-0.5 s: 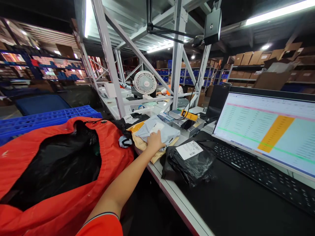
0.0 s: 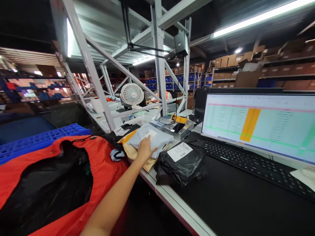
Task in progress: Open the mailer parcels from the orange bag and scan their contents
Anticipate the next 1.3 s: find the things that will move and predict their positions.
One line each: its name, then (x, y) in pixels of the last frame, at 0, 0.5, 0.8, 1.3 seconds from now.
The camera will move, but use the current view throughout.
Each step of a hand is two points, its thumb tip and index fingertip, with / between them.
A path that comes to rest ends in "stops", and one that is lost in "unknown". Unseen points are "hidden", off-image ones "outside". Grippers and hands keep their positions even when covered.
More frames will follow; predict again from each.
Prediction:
black plastic mailer parcel with white label: (185, 161) (188, 168) (206, 187) (242, 210)
left hand: (157, 147)/(150, 137) (177, 168)/(172, 158) (193, 184)/(192, 170) (209, 205)/(213, 195)

